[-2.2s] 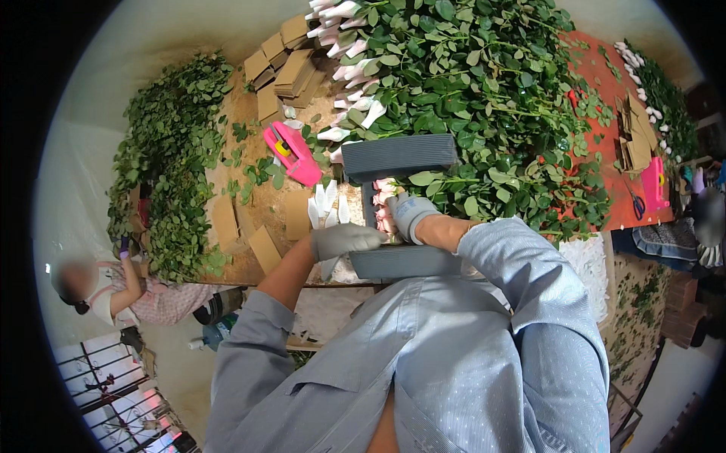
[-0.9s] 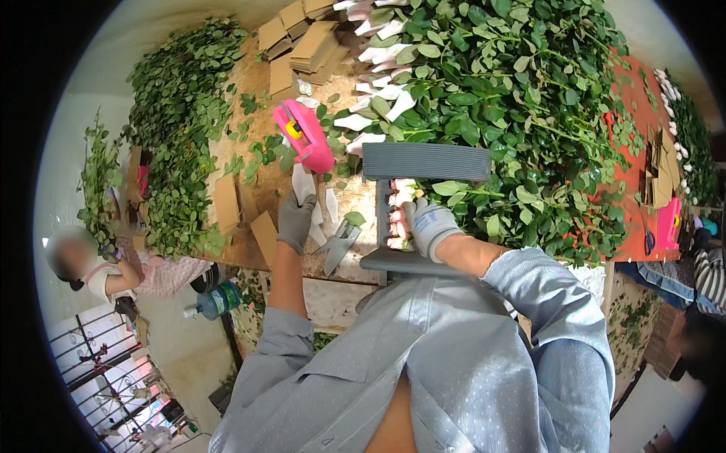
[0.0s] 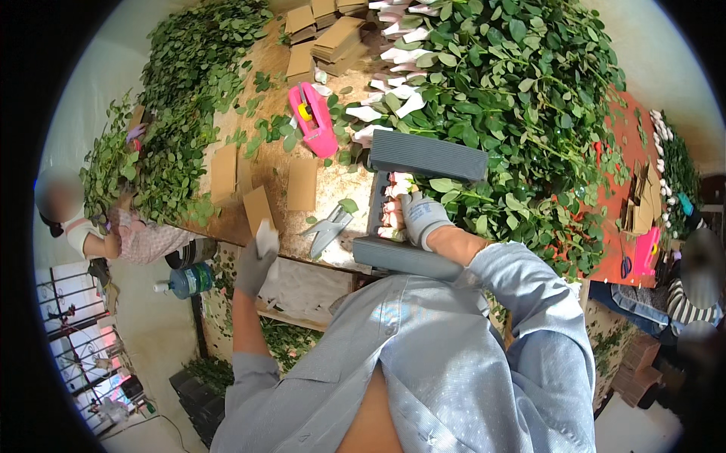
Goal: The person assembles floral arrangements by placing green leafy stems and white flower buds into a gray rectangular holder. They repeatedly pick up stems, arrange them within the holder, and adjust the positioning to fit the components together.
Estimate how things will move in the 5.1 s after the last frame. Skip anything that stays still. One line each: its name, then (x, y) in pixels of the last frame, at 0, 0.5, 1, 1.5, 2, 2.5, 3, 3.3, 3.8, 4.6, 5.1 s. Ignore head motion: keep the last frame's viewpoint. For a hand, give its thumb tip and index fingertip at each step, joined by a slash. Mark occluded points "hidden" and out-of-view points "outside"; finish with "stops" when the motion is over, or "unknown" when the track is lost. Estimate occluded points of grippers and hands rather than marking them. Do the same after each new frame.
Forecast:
left hand: (272, 250)/(266, 238) (289, 251)/(283, 243) (406, 239)/(405, 232) (399, 244)/(401, 238) (391, 233)/(390, 227) (382, 226)/(392, 220) (390, 227)/(399, 216) (389, 226)/(398, 215) (376, 210)/(380, 201) (321, 238)/(325, 240) (372, 318)/(372, 314)
right hand: (405, 227)/(405, 199) (407, 224)/(405, 200) (413, 227)/(407, 199) (415, 221)/(403, 202) (404, 222)/(400, 207) (392, 253)/(402, 237) (406, 244)/(408, 234) (398, 252)/(405, 235) (400, 244)/(398, 241) (352, 308)/(351, 291) (380, 339)/(378, 335)

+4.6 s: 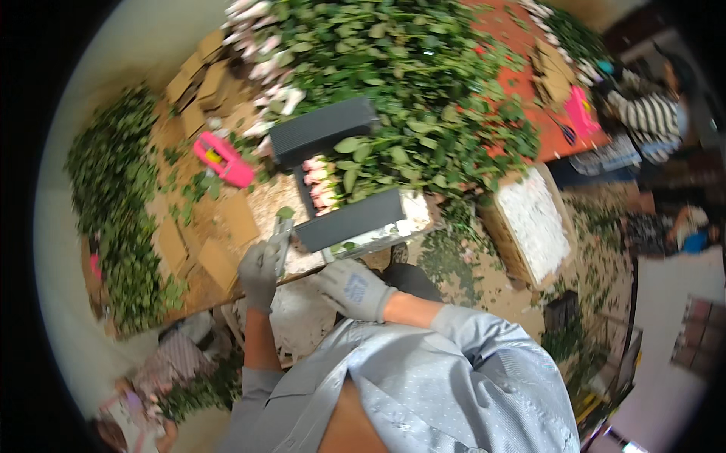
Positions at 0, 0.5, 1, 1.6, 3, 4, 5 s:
dark gray corrugated sheet: hidden hidden hidden hidden (504, 293) outside (313, 104)
left hand: (269, 250)/(274, 250) (357, 302)/(356, 299) (373, 260)/(368, 245) (360, 230)/(348, 226) (463, 298)/(469, 282) (272, 159)/(284, 164) (310, 214)/(302, 215)
right hand: (327, 296)/(317, 280) (378, 318)/(374, 316) (428, 333)/(431, 328) (413, 336)/(417, 334) (546, 319)/(553, 300) (483, 122)/(461, 100) (350, 127)/(349, 127)

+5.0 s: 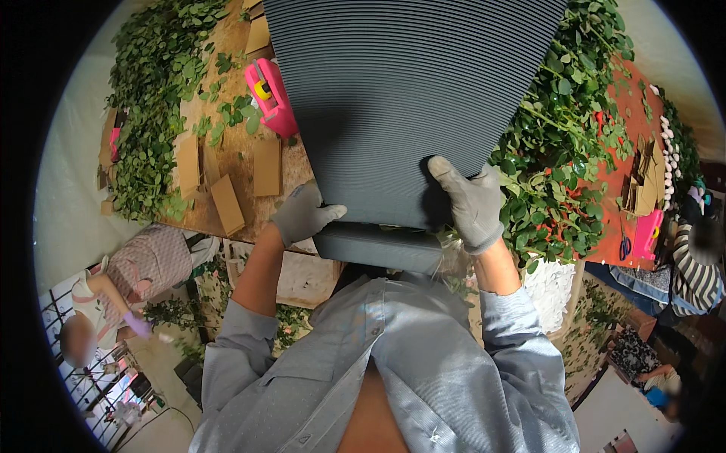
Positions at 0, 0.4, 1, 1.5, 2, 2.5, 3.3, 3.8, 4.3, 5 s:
dark gray corrugated sheet: (403, 96) (394, 95) (440, 132) (441, 109) (412, 124) (394, 133) (395, 126) (397, 116) (386, 126) (388, 103)
left hand: (343, 213)/(334, 205) (346, 207)/(339, 208) (367, 208)/(356, 206) (367, 203)/(357, 201) (359, 204)/(345, 206) (379, 250)/(371, 223) (408, 156)/(401, 143) (380, 100)/(371, 84) (293, 68)/(319, 59) (375, 127)/(379, 132)
right hand: (432, 162)/(430, 156) (423, 169)/(423, 165) (434, 168)/(446, 157) (437, 169)/(470, 168) (378, 177)/(377, 161) (376, 176)/(375, 168) (365, 176)/(366, 167) stops

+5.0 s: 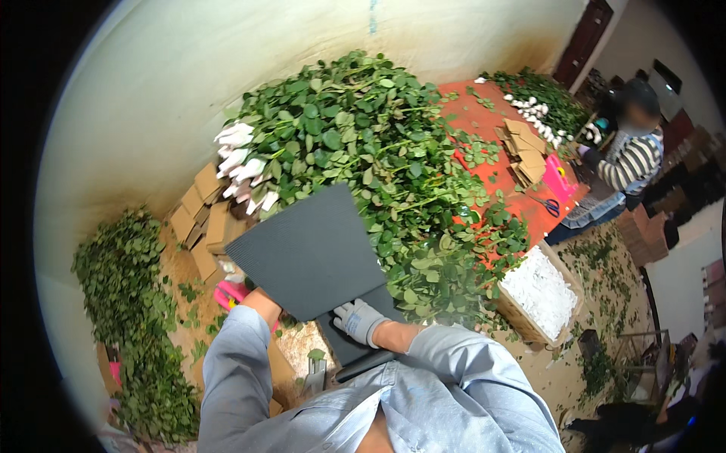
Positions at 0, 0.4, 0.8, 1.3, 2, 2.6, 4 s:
dark gray corrugated sheet: (323, 272) (337, 295) (333, 287) (330, 283) (348, 296) (351, 306) (353, 301)
left hand: (327, 293)/(331, 294) (329, 293)/(331, 287) (320, 279)/(322, 270) (265, 285)/(266, 278) (346, 272)/(348, 290) (342, 282)/(335, 278) (345, 273)/(332, 273)

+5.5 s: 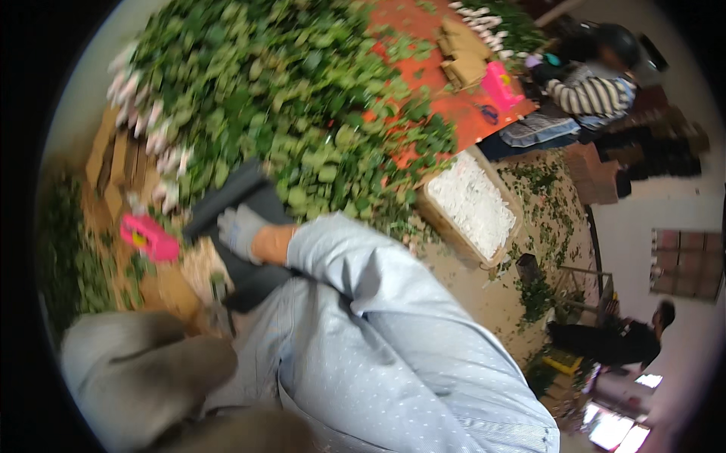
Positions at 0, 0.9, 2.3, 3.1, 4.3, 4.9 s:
brown cardboard rectangle: (176, 290) (176, 290) (176, 290) (176, 290) (180, 276) (157, 281)
left hand: (206, 408)/(184, 386) (209, 377)/(197, 359) unknown
right hand: (246, 247)/(233, 236) (246, 234)/(239, 227) (252, 238)/(241, 231) (259, 236)/(248, 222) (264, 232)/(244, 218) (263, 235)/(242, 222)

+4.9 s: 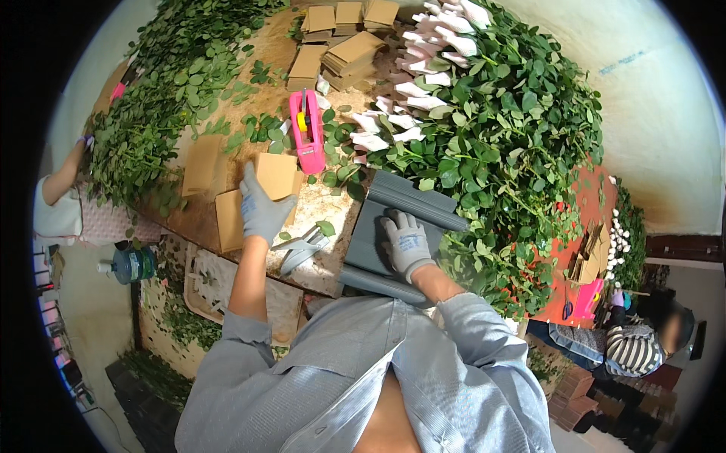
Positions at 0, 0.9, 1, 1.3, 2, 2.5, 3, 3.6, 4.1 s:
brown cardboard rectangle: (275, 179) (382, 242) (382, 241) (380, 240) (373, 235) (374, 233) (375, 234) (367, 234) (367, 234)
left hand: (291, 195)/(249, 162) (368, 241)/(366, 235) (366, 240)/(364, 234) (354, 246)/(353, 237) (352, 234)/(341, 234) (330, 219)/(326, 198) (376, 294)/(374, 254) (362, 283)/(367, 258) (359, 284)/(368, 255)
right hand: (386, 245)/(383, 220) (392, 234)/(395, 248) (391, 234)/(395, 248) (392, 240)/(401, 243) (388, 231)/(393, 232) (386, 227)/(390, 230) (387, 229)/(392, 231) (378, 233)/(377, 225) (488, 173)/(490, 165)

